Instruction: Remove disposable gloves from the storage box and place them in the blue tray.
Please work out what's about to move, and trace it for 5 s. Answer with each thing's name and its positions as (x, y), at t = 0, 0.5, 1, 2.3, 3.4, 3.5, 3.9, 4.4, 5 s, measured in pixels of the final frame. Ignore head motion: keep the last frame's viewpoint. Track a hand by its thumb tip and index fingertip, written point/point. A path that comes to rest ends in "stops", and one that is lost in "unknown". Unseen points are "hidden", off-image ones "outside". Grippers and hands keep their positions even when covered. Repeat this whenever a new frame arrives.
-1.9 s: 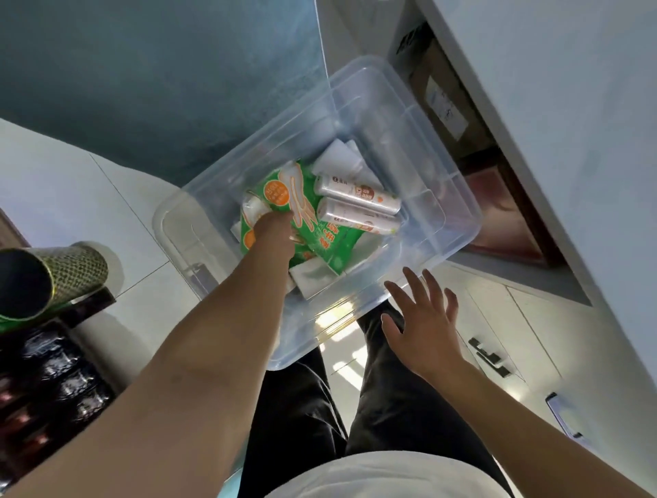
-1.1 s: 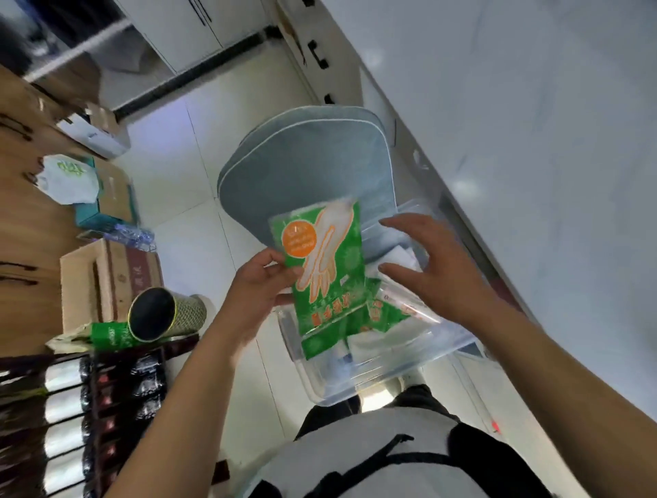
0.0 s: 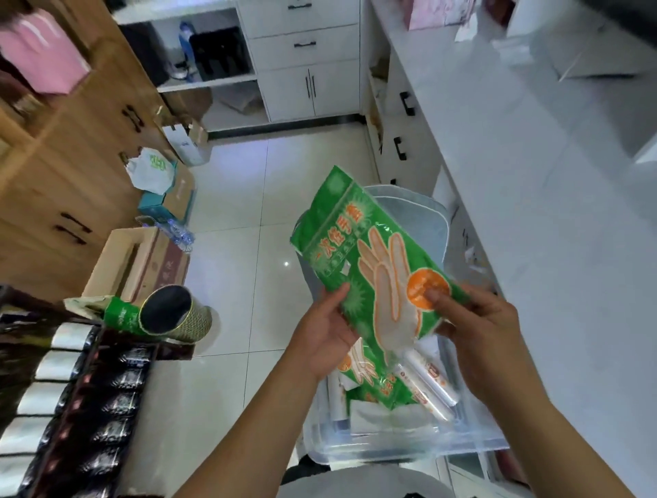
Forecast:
green pack of disposable gloves: (375, 267) (378, 319) (426, 358) (476, 408) (396, 475) outside outside hidden hidden
left hand: (350, 288)/(358, 274) (348, 334)/(355, 311) (356, 353)/(354, 340) (355, 354)/(355, 350) (354, 438)/(385, 421) (353, 471)/(385, 462) outside unknown
right hand: (432, 298)/(426, 286) (431, 331)/(413, 316) (445, 371)/(441, 360) (475, 432)/(473, 418) outside/(453, 490) outside outside unknown

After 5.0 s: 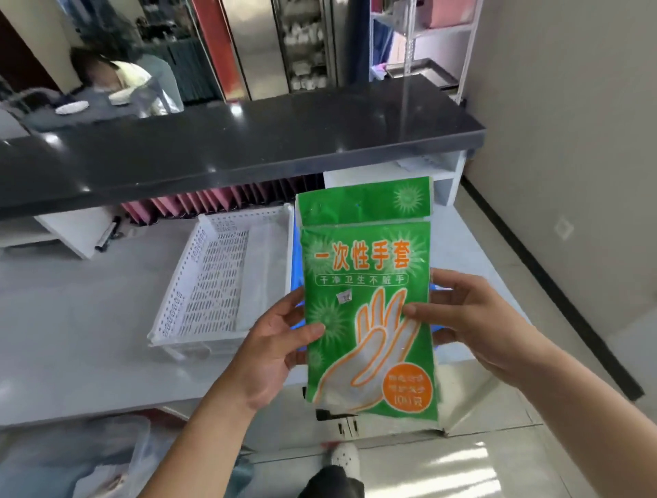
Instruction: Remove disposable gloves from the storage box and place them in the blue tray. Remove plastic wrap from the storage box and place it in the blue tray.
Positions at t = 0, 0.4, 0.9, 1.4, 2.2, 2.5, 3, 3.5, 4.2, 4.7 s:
green pack of disposable gloves: (368, 298) (342, 195) (328, 197) (333, 224) (351, 209) (347, 213) (348, 212) (348, 204) (348, 204) hidden
left hand: (326, 328)/(325, 288) (322, 248)/(317, 221) (298, 274)/(287, 241) (297, 275)/(287, 243) (299, 275)/(286, 243) (300, 277)/(287, 244) (300, 277)/(288, 244) (315, 273)/(298, 243) (261, 398)/(218, 371) outside
right hand: (407, 309)/(393, 285) (376, 201)/(353, 181) (360, 183)/(339, 176) (353, 203)/(334, 204) (385, 202)/(407, 188) (388, 195)/(392, 191) (387, 196)/(396, 195) (369, 243)/(371, 222) (298, 352)/(289, 323) outside

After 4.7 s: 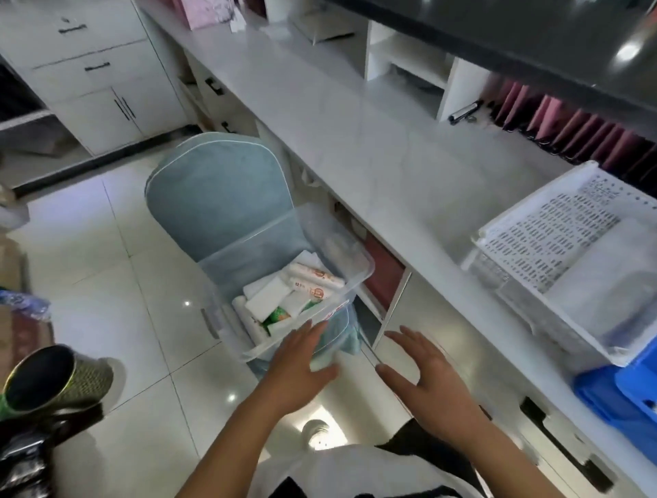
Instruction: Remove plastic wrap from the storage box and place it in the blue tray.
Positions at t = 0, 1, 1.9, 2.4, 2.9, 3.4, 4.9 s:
labelled roll of plastic wrap: (311, 290) (311, 290) (311, 280) (301, 263) (344, 289) (345, 294) (524, 421)
labelled roll of plastic wrap: (316, 275) (316, 275) (316, 275) (316, 275) (316, 275) (316, 274) (422, 350)
left hand: (341, 364)/(331, 318) (291, 297)/(278, 289) (297, 272)/(289, 281) (291, 251)/(289, 259) (303, 278)/(304, 265) (304, 277)/(307, 271) (420, 379)/(425, 334)
right hand: (378, 367)/(384, 329) (314, 288)/(317, 282) (326, 292)/(329, 286) (312, 273)/(311, 256) (343, 298)/(352, 286) (343, 304)/(351, 290) (499, 420)/(528, 395)

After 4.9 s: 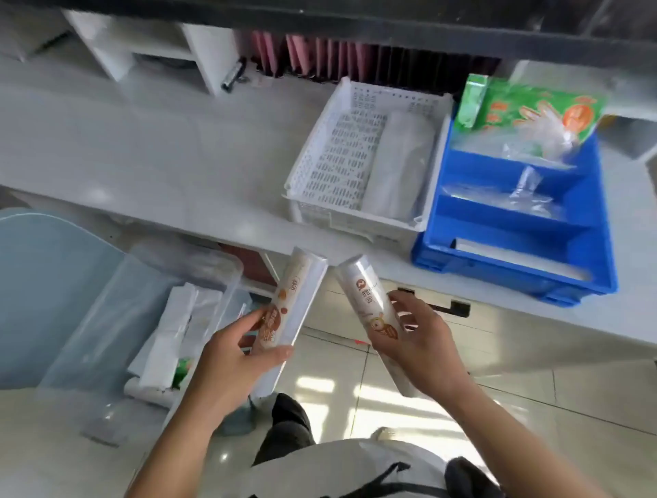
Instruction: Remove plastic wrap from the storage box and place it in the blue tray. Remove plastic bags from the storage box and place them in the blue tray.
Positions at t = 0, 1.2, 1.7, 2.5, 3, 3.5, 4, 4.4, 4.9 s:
labelled roll of plastic wrap: (378, 320) (507, 232) (526, 227) (560, 218) hidden hidden hidden hidden hidden
labelled roll of plastic wrap: (284, 320) (434, 167) (527, 248) (530, 244) (522, 240) (522, 240) hidden hidden hidden
left hand: (289, 348)/(274, 307) (439, 189)/(448, 145) (515, 241)/(538, 226) (536, 230)/(526, 184) (491, 282)/(447, 221) (316, 372)/(262, 319) (182, 424)/(130, 400) (135, 363)/(98, 362) (193, 345)/(175, 342)
right hand: (363, 333)/(376, 297) (525, 233)/(515, 230) (640, 247)/outside (612, 248)/(608, 218) (553, 263)/(531, 230) (348, 368)/(332, 315) (191, 379)/(171, 336) (152, 315)/(147, 297) (203, 319)/(210, 309)

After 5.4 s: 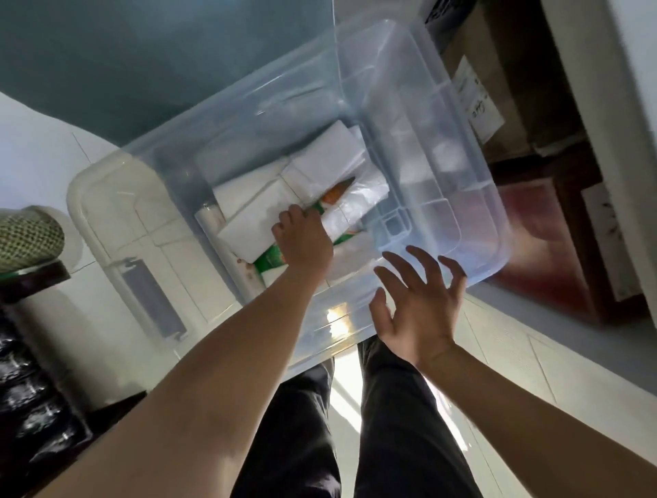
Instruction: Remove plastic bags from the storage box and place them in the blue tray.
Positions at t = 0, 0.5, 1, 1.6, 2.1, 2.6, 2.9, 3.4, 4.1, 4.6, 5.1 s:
banded bundle of plastic bags: (344, 211) (308, 236) (372, 272) (404, 339) (392, 365) (315, 384) hidden hidden hidden hidden hidden
banded bundle of plastic bags: (344, 259) (344, 259) (344, 259) (344, 259) (308, 275) (207, 257) (152, 452) hidden hidden hidden hidden
left hand: (321, 234)/(308, 221) (286, 262)/(283, 257) (319, 329)/(329, 306) (300, 272)/(297, 259) (281, 282)/(281, 267) (161, 360)/(159, 303) unknown
right hand: (381, 286)/(381, 272) (373, 282)/(393, 240) (368, 276)/(370, 260) (410, 338)/(412, 319) (400, 364)/(398, 348) (323, 468)/(328, 354) unknown

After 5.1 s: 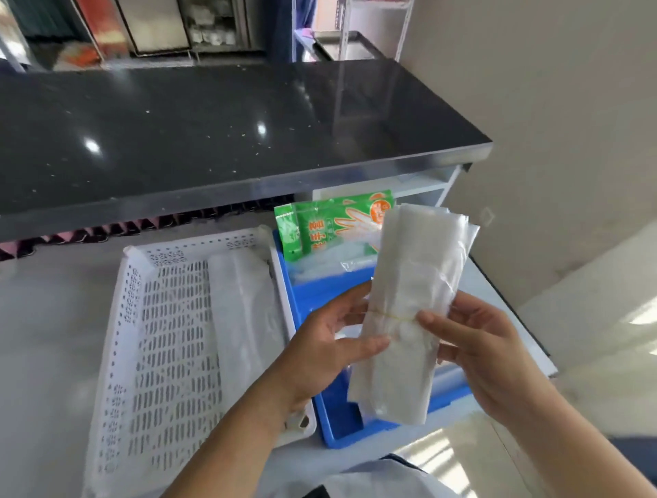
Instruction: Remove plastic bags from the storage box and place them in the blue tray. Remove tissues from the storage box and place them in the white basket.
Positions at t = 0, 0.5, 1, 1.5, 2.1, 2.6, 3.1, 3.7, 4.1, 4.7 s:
banded bundle of plastic bags: (411, 313) (337, 248) (353, 288) (359, 301) (359, 296) (361, 293) (352, 290) (352, 290) (352, 290) hidden
left hand: (389, 336)/(383, 286) (279, 321)/(273, 290) (336, 304)/(344, 275) (329, 298)/(339, 289) (321, 287)/(327, 273) (331, 292)/(331, 269) (354, 301)/(340, 272) outside/(238, 494) outside outside
right hand: (421, 318)/(408, 300) (376, 257)/(365, 232) (386, 288)/(360, 276) (403, 282)/(384, 275) (400, 269)/(386, 262) (399, 262)/(385, 253) (395, 281)/(386, 261) (339, 453)/(306, 411) outside outside

